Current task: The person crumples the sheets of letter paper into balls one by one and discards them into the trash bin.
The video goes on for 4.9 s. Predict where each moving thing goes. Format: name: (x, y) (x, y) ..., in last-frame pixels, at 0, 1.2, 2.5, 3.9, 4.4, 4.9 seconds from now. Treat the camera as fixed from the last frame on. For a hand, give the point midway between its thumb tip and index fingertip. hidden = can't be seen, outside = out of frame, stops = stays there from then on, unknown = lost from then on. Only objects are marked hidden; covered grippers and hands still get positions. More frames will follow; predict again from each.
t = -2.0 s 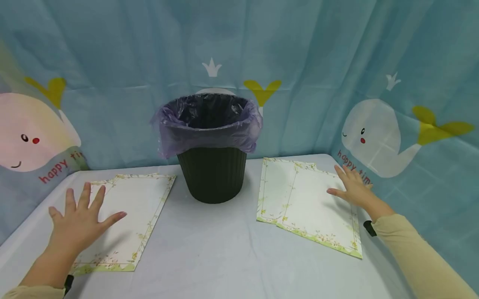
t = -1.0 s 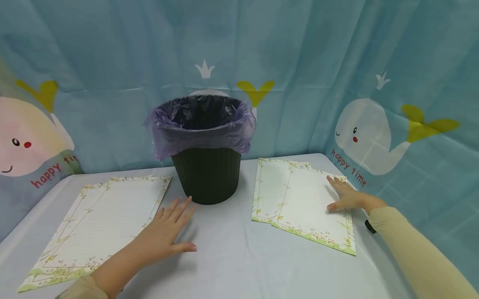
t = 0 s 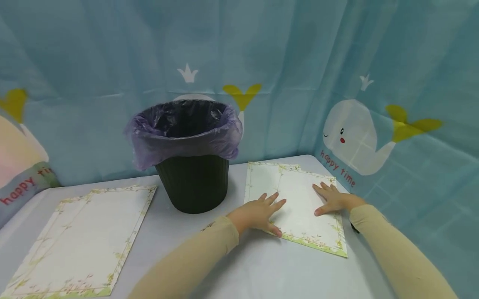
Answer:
floral-bordered letter paper: (305, 208) (302, 200) (265, 192) (225, 168) (239, 187) (235, 187)
left hand: (280, 219) (281, 220) (244, 196) (177, 171) (199, 184) (206, 188)
right hand: (310, 200) (310, 199) (266, 190) (235, 199) unknown

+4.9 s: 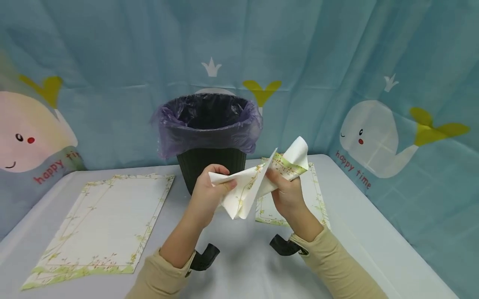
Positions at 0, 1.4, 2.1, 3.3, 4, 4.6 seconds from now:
floral-bordered letter paper: (256, 181) (235, 175) (239, 174) (251, 183) (243, 178) (243, 184)

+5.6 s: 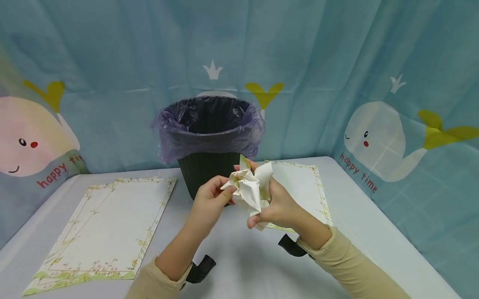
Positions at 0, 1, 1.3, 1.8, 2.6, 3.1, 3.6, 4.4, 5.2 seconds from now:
floral-bordered letter paper: (251, 188) (248, 185) (243, 190) (241, 193) (238, 198) (250, 191) (246, 201) (239, 187) (245, 189)
left hand: (232, 190) (236, 198) (231, 200) (229, 204) (229, 207) (233, 196) (237, 204) (230, 187) (234, 191)
right hand: (243, 186) (235, 197) (231, 203) (230, 204) (230, 206) (240, 200) (240, 212) (243, 179) (234, 192)

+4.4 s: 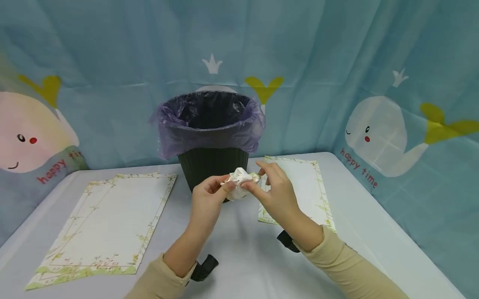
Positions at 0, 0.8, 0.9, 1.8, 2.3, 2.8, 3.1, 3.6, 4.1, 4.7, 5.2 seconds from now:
floral-bordered letter paper: (239, 184) (245, 185) (246, 187) (242, 186) (228, 185) (224, 188) (225, 186) (230, 179) (228, 180) (229, 190) (243, 170)
left hand: (230, 183) (235, 187) (235, 189) (234, 185) (220, 186) (218, 190) (218, 189) (223, 183) (220, 187) (220, 193) (176, 136)
right hand: (243, 175) (235, 188) (235, 189) (232, 186) (227, 187) (220, 191) (221, 191) (225, 180) (222, 183) (221, 193) (236, 173)

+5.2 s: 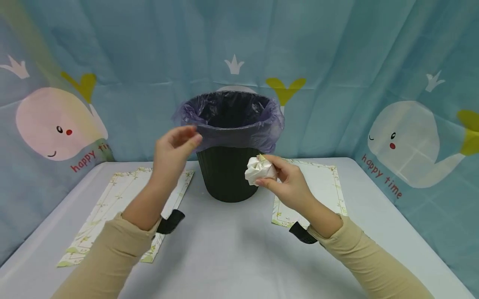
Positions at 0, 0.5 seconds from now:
left hand: (197, 134) (178, 102)
right hand: (253, 173) (259, 165)

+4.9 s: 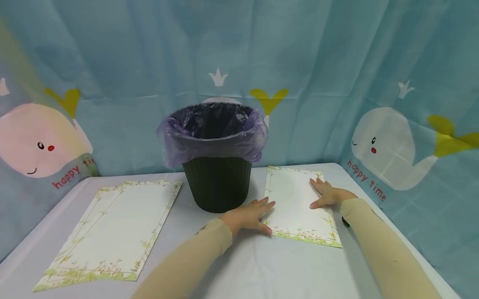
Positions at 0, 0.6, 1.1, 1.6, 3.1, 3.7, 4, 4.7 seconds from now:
floral-bordered letter paper: (298, 203) (297, 202) (294, 206) (280, 210) (248, 211) (228, 199) (224, 202) (219, 192)
left hand: (270, 219) (270, 220) (268, 215) (267, 208) (240, 208) (218, 190) (223, 189) (204, 189)
right hand: (307, 195) (309, 196) (304, 199) (285, 223) (261, 206) (233, 200) (228, 202) (240, 182)

